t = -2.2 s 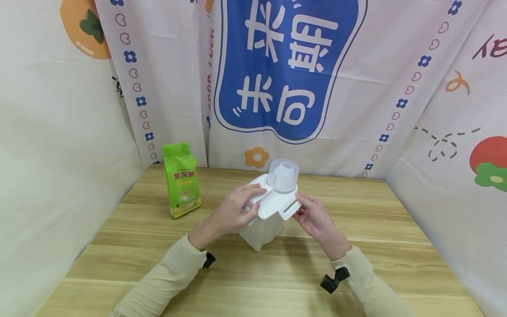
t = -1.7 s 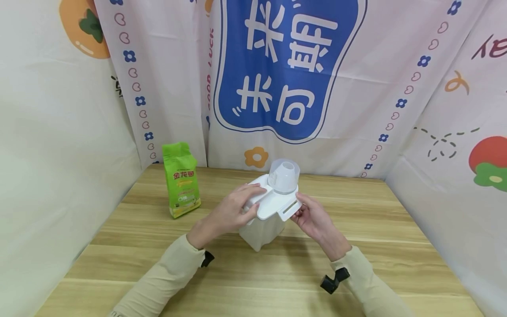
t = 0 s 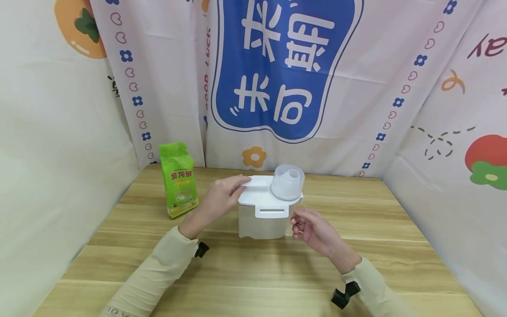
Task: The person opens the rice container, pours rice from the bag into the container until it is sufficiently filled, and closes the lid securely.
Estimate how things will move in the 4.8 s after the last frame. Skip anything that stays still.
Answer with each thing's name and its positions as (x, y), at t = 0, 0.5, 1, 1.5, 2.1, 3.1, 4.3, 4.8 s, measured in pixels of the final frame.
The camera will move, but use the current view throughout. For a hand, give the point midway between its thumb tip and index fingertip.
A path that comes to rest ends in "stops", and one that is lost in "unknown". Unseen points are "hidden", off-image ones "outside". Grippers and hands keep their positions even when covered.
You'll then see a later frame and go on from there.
left hand: (242, 184) (239, 178) (238, 174) (239, 175) (245, 177) stops
right hand: (288, 214) (296, 198) (289, 192) (286, 196) (288, 194) (288, 194) (290, 192) (292, 191)

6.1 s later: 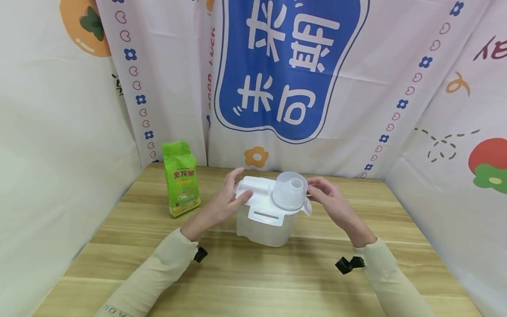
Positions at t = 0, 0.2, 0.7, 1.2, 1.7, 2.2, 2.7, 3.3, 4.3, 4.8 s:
white container lid with clear cup: (273, 196) (273, 196) (273, 196) (273, 197) (273, 196) (273, 196) (271, 195) (276, 187) (317, 177) (333, 179)
left hand: (241, 179) (238, 181) (237, 187) (235, 190) (241, 199) stops
right hand: (298, 185) (300, 182) (290, 184) (281, 192) (280, 191) (279, 190) (279, 188) (287, 179) (330, 170) (345, 172)

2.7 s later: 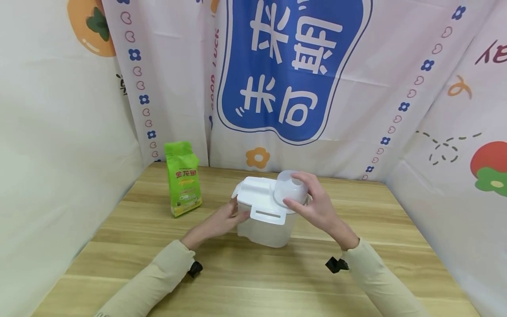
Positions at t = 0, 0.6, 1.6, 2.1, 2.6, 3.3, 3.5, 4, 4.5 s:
white container lid with clear cup: (273, 195) (278, 187) (319, 178) (334, 180) (344, 187) (350, 194) (350, 196) (352, 201) (351, 205)
right hand: (281, 189) (289, 179) (332, 171) (347, 173) (352, 179) (355, 188) (356, 190) (359, 198) (357, 201)

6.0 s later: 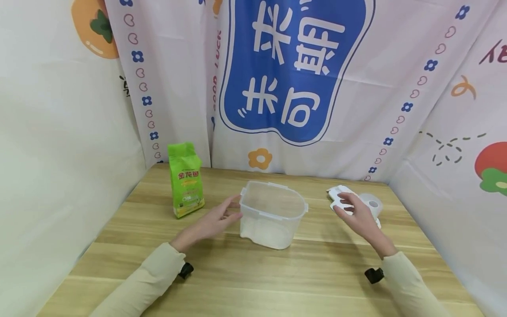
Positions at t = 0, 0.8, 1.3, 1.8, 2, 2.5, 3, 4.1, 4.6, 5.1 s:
left hand: (234, 203) (208, 193) (192, 192) (170, 185) (163, 183) (158, 177) (177, 181) (183, 186) (182, 188) (182, 180)
right hand: (329, 201) (294, 214) (288, 216) (285, 217) (285, 217) (285, 217) (284, 215) (280, 208) stops

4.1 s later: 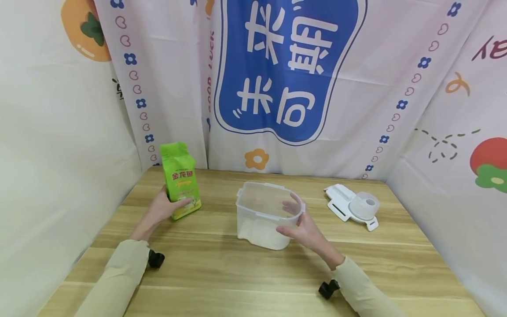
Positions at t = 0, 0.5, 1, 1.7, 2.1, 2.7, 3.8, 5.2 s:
green rice bag: (181, 180) (181, 180) (180, 174) (177, 170) (180, 170) (200, 166) (237, 168) (249, 184)
left hand: (178, 189) (178, 190) (177, 182) (167, 170) (172, 172) (189, 172) (217, 169) (230, 178)

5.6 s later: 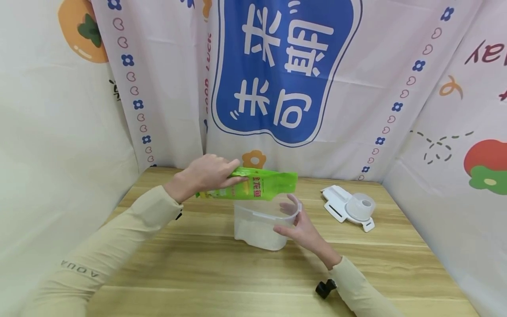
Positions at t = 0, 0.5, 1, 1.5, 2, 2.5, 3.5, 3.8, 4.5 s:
green rice bag: (246, 184) (249, 184) (251, 184) (252, 186) (252, 186) (253, 186) (257, 186) (256, 186) (259, 182)
left hand: (232, 179) (233, 177) (236, 178) (238, 180) (238, 180) (239, 179) (245, 177) (245, 176) (247, 173)

